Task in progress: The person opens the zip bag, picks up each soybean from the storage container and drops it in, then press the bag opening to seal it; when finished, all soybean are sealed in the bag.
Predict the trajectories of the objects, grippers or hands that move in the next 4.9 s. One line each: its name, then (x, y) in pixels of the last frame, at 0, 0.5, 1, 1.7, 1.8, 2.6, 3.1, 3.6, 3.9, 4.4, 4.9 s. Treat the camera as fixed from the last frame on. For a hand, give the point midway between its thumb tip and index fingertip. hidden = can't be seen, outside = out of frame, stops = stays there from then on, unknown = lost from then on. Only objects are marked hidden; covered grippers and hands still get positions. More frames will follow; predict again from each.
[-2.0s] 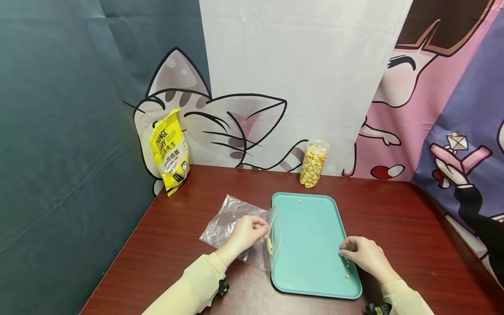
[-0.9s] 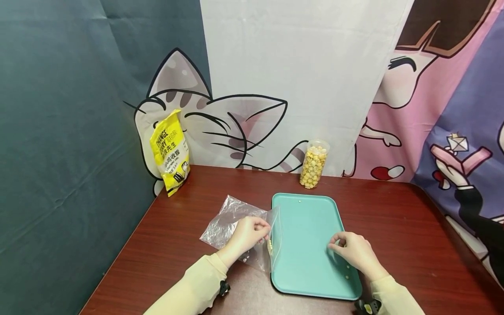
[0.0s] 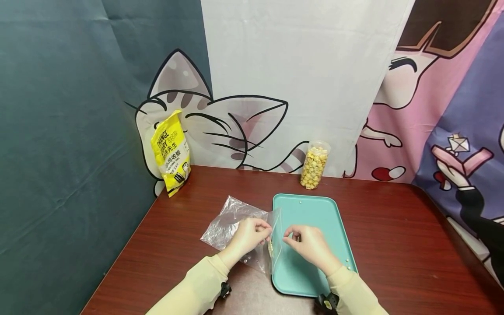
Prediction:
small yellow soybean: (348, 268) (348, 268) (348, 268) (348, 268) (348, 268) (348, 268) (348, 268) (347, 267) (346, 267) (339, 260) (312, 248)
small yellow soybean: (347, 260) (347, 260) (347, 260) hidden hidden hidden (347, 262) (336, 264) (331, 270) (326, 291) (317, 283)
right hand: (284, 241) (276, 239) (289, 240) (323, 247) (327, 249) (341, 264) (348, 267) (346, 265) (349, 268) (341, 263) (313, 250)

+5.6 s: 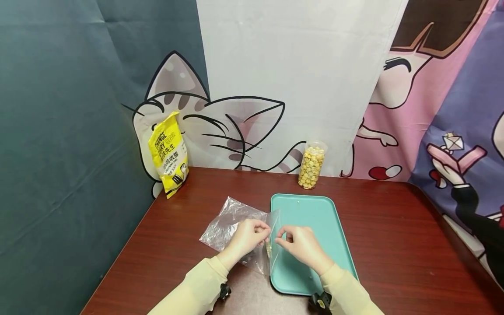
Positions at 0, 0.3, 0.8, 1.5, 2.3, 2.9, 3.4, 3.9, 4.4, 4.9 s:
small yellow soybean: (313, 279) (313, 279) (313, 279) (313, 279) (313, 279) (316, 282) (310, 271) (293, 251) (275, 236) hidden
right hand: (276, 241) (276, 241) (291, 245) (317, 273) (320, 291) (319, 285) (315, 274) (294, 255) (276, 238) (284, 238)

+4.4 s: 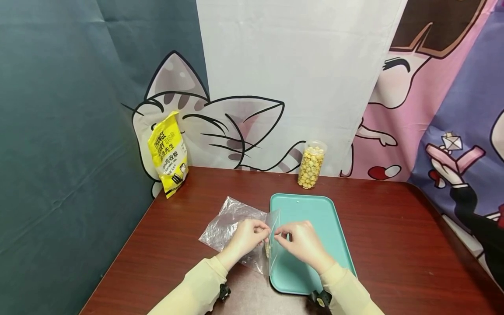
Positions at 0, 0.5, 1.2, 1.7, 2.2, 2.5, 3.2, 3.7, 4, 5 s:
small yellow soybean: hidden hidden hidden (344, 277) (344, 277) (343, 275) (320, 258) (287, 253) (279, 251) hidden
right hand: (275, 237) (283, 237) (312, 248) (336, 268) (347, 281) (347, 281) (321, 262) (287, 257) (279, 253) (292, 233)

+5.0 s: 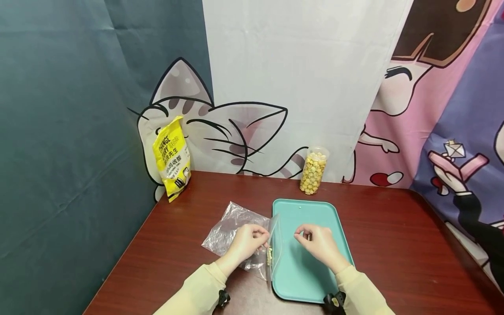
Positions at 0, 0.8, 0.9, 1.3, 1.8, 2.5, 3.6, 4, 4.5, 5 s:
small yellow soybean: (300, 207) (300, 207) (300, 207) (300, 207) (300, 206) (300, 213) (277, 237) hidden hidden hidden
left hand: (268, 238) (264, 239) (263, 238) (261, 237) (261, 236) (264, 235) (266, 240) (264, 242) (259, 246) (245, 230)
right hand: (295, 238) (304, 216) (304, 215) (301, 211) (300, 209) (300, 217) (276, 240) (282, 229) (278, 230) (273, 233)

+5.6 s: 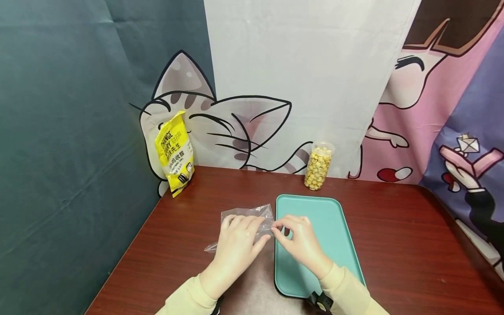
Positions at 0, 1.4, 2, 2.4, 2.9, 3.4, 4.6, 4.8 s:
clear plastic zip bag: (244, 227) (244, 240) (245, 241) (246, 242) (251, 245) (260, 245) (263, 253) (266, 253)
left hand: (266, 229) (267, 231) (269, 236) (268, 237) (271, 241) (265, 242) (250, 241) (245, 239)
right hand: (271, 231) (271, 231) (272, 236) (273, 237) (277, 242) (284, 243) (301, 247) (308, 247)

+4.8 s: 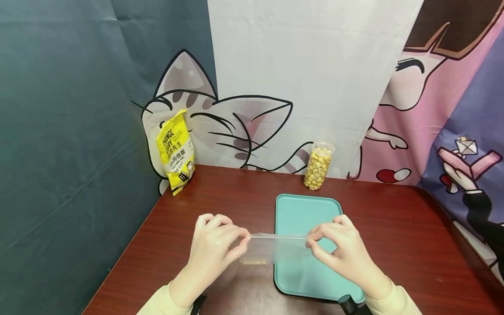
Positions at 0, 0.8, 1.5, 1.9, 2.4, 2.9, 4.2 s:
clear plastic zip bag: (267, 251) (271, 251) (272, 249) (272, 250) (271, 251) (269, 241) (244, 244)
left hand: (246, 237) (235, 235) (230, 234) (228, 233) (225, 234) (218, 225) (212, 195)
right hand: (308, 245) (315, 244) (317, 243) (319, 244) (319, 244) (321, 234) (276, 198)

